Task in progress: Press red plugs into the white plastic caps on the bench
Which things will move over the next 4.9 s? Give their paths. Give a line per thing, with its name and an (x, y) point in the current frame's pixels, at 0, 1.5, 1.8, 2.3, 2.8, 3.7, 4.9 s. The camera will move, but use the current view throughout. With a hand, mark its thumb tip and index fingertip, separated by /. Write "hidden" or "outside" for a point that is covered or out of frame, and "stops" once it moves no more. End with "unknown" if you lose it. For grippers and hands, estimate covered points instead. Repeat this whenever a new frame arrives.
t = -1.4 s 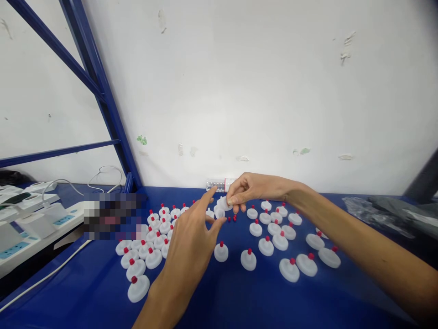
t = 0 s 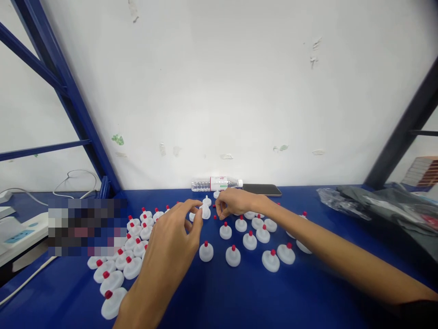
white plastic cap: (217, 195) (217, 195) (217, 195) (220, 200) (209, 199) hidden (225, 192)
small red plug: hidden (201, 206) (201, 206) (200, 206) (197, 195) (191, 192) hidden
left hand: (200, 210)/(203, 208) (201, 210)/(201, 210) (198, 211)/(202, 211) (199, 210)/(202, 210) (197, 203)/(198, 197) (194, 196)/(191, 193) (186, 196)/(187, 191)
right hand: (223, 221)/(222, 220) (204, 193)/(201, 197) (218, 193)/(214, 191) (217, 197)/(218, 193) (206, 195)/(208, 194) (197, 209)/(199, 186) (216, 199)/(219, 191)

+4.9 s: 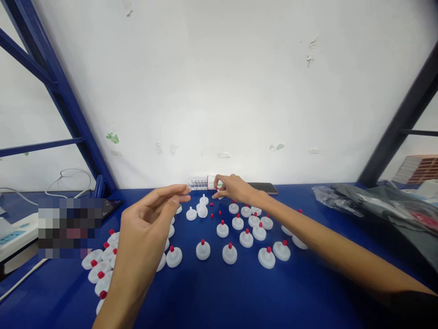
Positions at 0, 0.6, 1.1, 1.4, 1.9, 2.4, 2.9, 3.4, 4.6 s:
white plastic cap: (222, 191) (225, 201) stops
white plastic cap: (203, 212) (203, 212) (202, 211) (198, 198) (190, 197) (195, 207) (192, 212) (193, 212) (222, 211)
small red plug: hidden hidden hidden hidden hidden hidden (204, 191) (197, 200) hidden
left hand: (181, 195)/(183, 190) (187, 199)/(187, 194) (187, 198)/(188, 195) (197, 199)/(189, 187) (202, 202)/(188, 193) (201, 210)/(195, 199) (195, 215)/(193, 203) (199, 214)/(195, 205) (191, 206)/(191, 199)
right hand: (213, 198)/(216, 190) (210, 196)/(210, 194) (202, 219)/(202, 208) (199, 200)/(197, 194) (205, 192)/(206, 198) (222, 213)/(222, 213) (205, 199)/(201, 194) (197, 211)/(196, 204) (206, 206)/(203, 207)

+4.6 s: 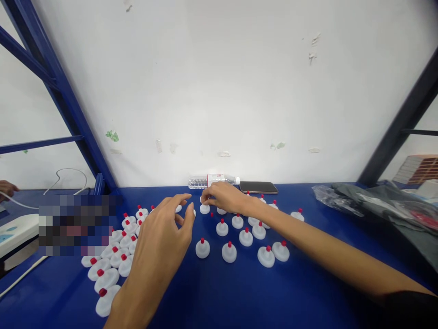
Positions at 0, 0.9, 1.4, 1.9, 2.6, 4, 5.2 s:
white plastic cap: (205, 208) (186, 206) (188, 213) (187, 211) (209, 215) (209, 218) (209, 218)
white plastic cap: (205, 199) (205, 199) (205, 199) (205, 199) (205, 199) (186, 208) (196, 192)
small red plug: hidden hidden (198, 201) (194, 201) hidden (209, 211) (209, 211)
left hand: (191, 204)/(191, 197) (192, 205)/(185, 198) (192, 212)/(187, 204) (194, 211)/(190, 200) (190, 210)/(187, 197) (193, 206)/(188, 199) (196, 201)/(179, 180)
right hand: (206, 204)/(203, 206) (215, 214)/(213, 216) (200, 200)/(198, 201) (197, 202)/(196, 202) (208, 211)/(208, 216) (206, 203)/(208, 199) (198, 190)/(199, 187)

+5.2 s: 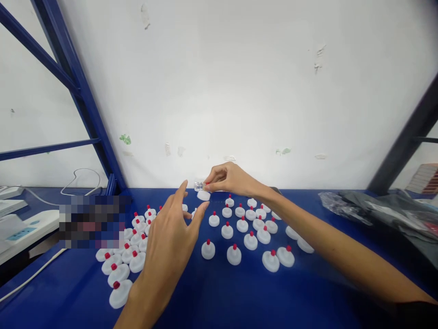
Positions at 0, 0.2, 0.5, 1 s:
white plastic cap: (203, 195) (215, 206) (215, 211) hidden
small red plug: (205, 185) (214, 197) hidden hidden
left hand: (203, 203)/(188, 182) (195, 203)/(189, 185) (191, 203)/(188, 188) (177, 203)/(181, 193)
right hand: (205, 193)/(206, 190) (214, 203)/(215, 201) (212, 207)/(212, 201) (196, 209)/(195, 211)

